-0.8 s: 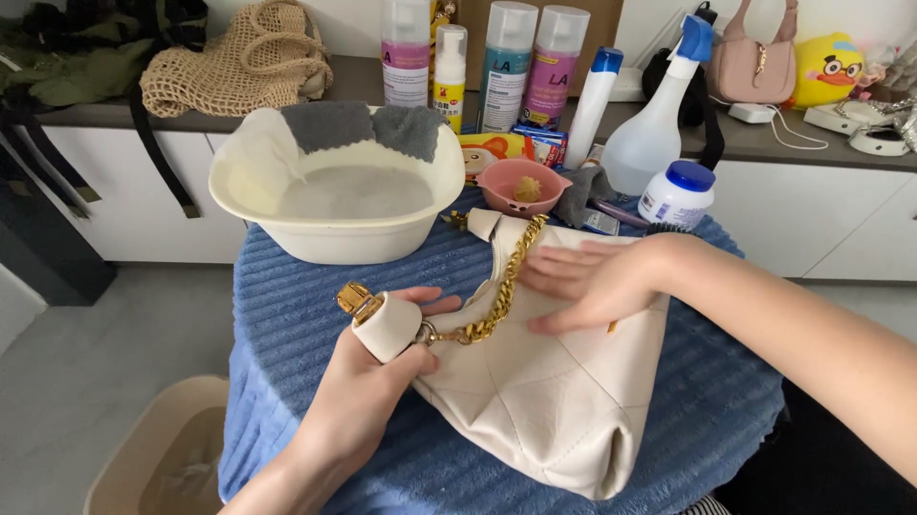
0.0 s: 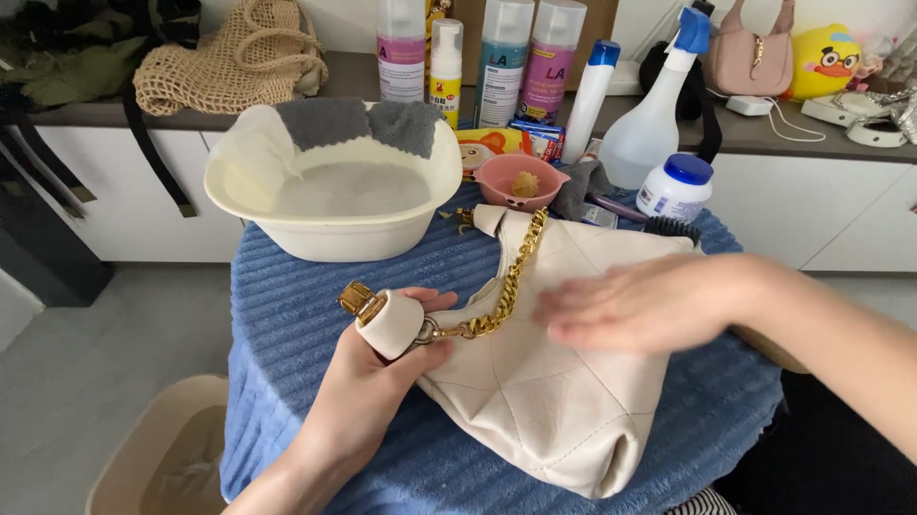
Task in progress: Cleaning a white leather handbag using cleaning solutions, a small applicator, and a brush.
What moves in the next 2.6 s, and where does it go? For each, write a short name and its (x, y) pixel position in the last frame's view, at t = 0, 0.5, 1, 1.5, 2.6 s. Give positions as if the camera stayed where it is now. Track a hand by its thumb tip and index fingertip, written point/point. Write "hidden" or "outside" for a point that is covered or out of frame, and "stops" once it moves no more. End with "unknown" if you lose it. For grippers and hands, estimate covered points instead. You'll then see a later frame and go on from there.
left hand: (447, 345)/(440, 300) (449, 343)/(442, 303) (444, 332)/(423, 276) (387, 342)/(369, 294) (553, 398)/(531, 408)
right hand: (557, 342)/(533, 318) (623, 275)/(586, 250) (647, 456)/(596, 382) (571, 286)/(543, 268) (573, 417)/(533, 344)

